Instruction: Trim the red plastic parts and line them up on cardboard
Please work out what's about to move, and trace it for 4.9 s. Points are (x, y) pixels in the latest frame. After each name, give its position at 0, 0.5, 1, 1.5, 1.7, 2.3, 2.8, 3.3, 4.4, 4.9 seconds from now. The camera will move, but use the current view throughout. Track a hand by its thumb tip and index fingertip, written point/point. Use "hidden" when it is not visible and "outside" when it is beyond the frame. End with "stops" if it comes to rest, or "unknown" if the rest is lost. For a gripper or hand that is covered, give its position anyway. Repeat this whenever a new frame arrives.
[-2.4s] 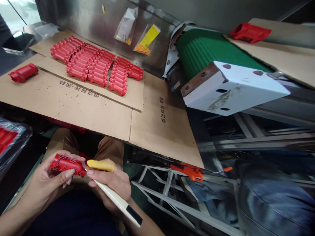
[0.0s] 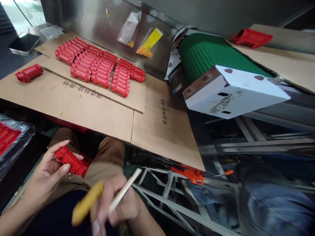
cream utility knife: hidden (115, 206) (119, 209) (130, 198) (129, 187) (115, 201) (116, 196) (127, 192) (124, 186) (122, 177)
red plastic tube part: (72, 162) (73, 165) (75, 167) (76, 168) (80, 173) (83, 174) (83, 173) (82, 174) (83, 178) (83, 175)
left hand: (73, 162)/(68, 142) (73, 160)/(74, 142) (76, 161)/(80, 145) (74, 162)/(80, 143) (76, 163)/(79, 150) (83, 172)/(77, 159) (83, 171)/(77, 160) (81, 171)/(77, 159) (82, 175)/(80, 161) (80, 174)/(81, 159)

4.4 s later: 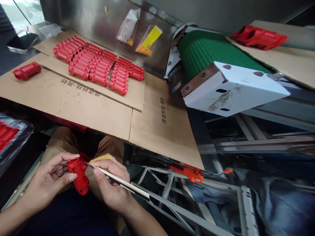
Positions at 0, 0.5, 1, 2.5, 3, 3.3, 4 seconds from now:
cream utility knife: (120, 182) (119, 174) (108, 181) hidden (123, 167) (124, 178) (115, 202)
red plastic tube part: (79, 175) (79, 172) (77, 169) hidden (35, 75) stops
red plastic tube part: hidden hidden hidden (56, 68) (88, 159) (89, 166) (81, 165)
left hand: (78, 171)/(78, 158) (77, 171)/(78, 156) (75, 168)/(73, 152) (66, 75)/(64, 74) (82, 163)/(78, 159) (80, 158)/(75, 169) (86, 161)/(77, 154)
right hand: (94, 169)/(89, 167) (93, 164)/(87, 160) (91, 164)/(88, 169) unknown

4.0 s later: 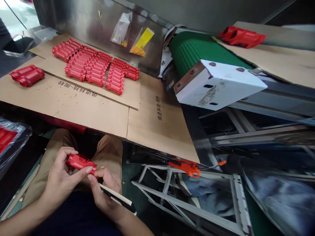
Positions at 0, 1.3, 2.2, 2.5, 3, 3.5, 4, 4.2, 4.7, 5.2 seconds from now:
cream utility knife: (116, 197) (114, 198) (122, 190) (107, 205) (107, 202) (114, 205) (111, 203) (110, 203) (112, 204) (104, 209)
red plastic tube part: (82, 164) (75, 162) (75, 163) (76, 167) (76, 167) (75, 159) (71, 161) stops
left hand: (86, 159)/(77, 153) (75, 155)/(75, 146) (75, 154)/(79, 148) (78, 157)/(87, 151) (79, 157)/(87, 152) (73, 155)/(72, 146) (74, 163)/(64, 155) (74, 163)/(65, 155) (68, 162)/(62, 154) (71, 160)/(64, 153)
right hand: (92, 175)/(93, 179) (87, 187)/(83, 179) (99, 169)/(96, 164) (80, 195)/(71, 188) (80, 192)/(75, 187) (89, 184)/(85, 177) (90, 179)/(87, 171) (91, 180)/(86, 172) (91, 184)/(88, 175) (88, 179)/(83, 173)

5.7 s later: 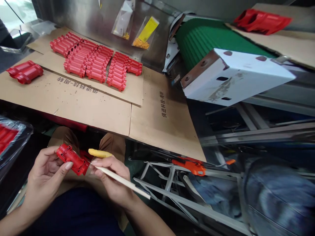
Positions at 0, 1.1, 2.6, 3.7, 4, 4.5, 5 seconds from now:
cream utility knife: (122, 182) (115, 199) (107, 198) (114, 198) (112, 200) (112, 200) (116, 197)
red plastic tube part: (73, 159) (72, 160) (74, 163) (65, 163) (65, 163) (65, 165) (66, 168)
left hand: (72, 160)/(65, 150) (72, 157)/(67, 149) (76, 166)/(73, 163) (71, 163)/(69, 154) (71, 162)/(67, 154) (72, 163)/(67, 158) (75, 168)/(67, 161)
right hand: (94, 172)/(92, 167) (91, 175)/(86, 170) (85, 177)/(81, 168) (88, 178)/(84, 171) (87, 177)/(83, 170) (88, 175)/(84, 171) (92, 179)/(88, 171)

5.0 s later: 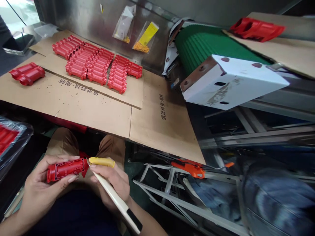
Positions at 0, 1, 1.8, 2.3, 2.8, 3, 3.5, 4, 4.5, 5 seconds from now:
cream utility knife: (116, 199) (111, 206) (118, 167) (128, 161) (138, 155) (123, 157) (117, 180) (118, 183) (119, 177) (120, 179)
red plastic tube part: (67, 170) (67, 167) (50, 85) (41, 79) stops
red plastic tube part: hidden hidden hidden hidden (68, 95) (83, 158) (84, 178) (85, 174) (86, 163) (87, 163)
left hand: (76, 170)/(67, 163) (72, 169)/(68, 160) (58, 86)/(51, 83) (62, 43)/(56, 38) (73, 96)/(77, 89) (86, 162)/(93, 151) (85, 175)/(96, 171) (81, 173)/(93, 166) (79, 167)/(74, 161) (74, 161)/(74, 158)
right hand: (92, 181)/(89, 173) (98, 172)/(93, 163) (106, 158)/(104, 151) unknown

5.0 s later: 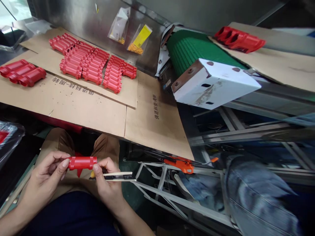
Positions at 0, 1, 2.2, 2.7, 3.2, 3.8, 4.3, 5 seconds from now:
cream utility knife: (115, 177) (102, 206) (111, 206) (101, 218) (103, 203) (102, 205) (108, 202) (112, 198)
red plastic tube part: (83, 163) (77, 163) (69, 165) (69, 163) (72, 169) (72, 168) (74, 171) (64, 165)
left hand: (69, 161)/(69, 159) (77, 158)/(76, 156) (69, 160)/(70, 149) (69, 159)/(69, 149) (72, 170)/(67, 165) (74, 169)/(68, 166) (72, 169)/(68, 163) (74, 167)/(69, 158)
right hand: (95, 164)/(95, 171) (85, 176)/(84, 180) (84, 196)/(78, 187) (81, 195)/(75, 190) (83, 183)/(81, 173) (84, 182)/(79, 175) (91, 181)/(88, 172) (89, 178)/(85, 169)

